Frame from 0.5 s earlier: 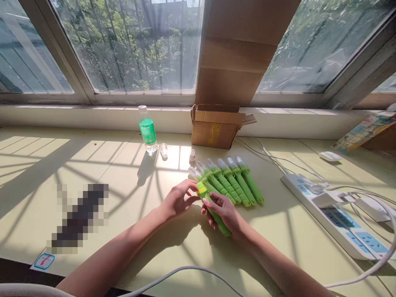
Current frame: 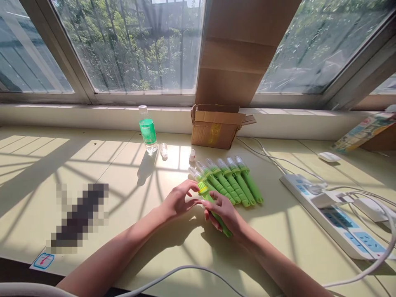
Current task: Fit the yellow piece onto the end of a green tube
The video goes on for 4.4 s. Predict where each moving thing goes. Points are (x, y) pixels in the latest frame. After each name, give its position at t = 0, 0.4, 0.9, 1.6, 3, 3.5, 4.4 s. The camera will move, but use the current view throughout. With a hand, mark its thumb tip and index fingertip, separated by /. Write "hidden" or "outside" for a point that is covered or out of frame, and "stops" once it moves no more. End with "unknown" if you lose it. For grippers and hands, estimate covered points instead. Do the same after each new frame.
left hand: (200, 200)/(199, 196) (198, 195)/(199, 194) (198, 198)/(197, 197) (201, 202)/(198, 193) (189, 185)/(182, 162) (193, 164)/(192, 151) (190, 161)/(194, 155)
right hand: (201, 199)/(205, 203) (204, 195)/(203, 208) (202, 197)/(206, 202) (207, 195)/(208, 209) (210, 191)/(205, 202) stops

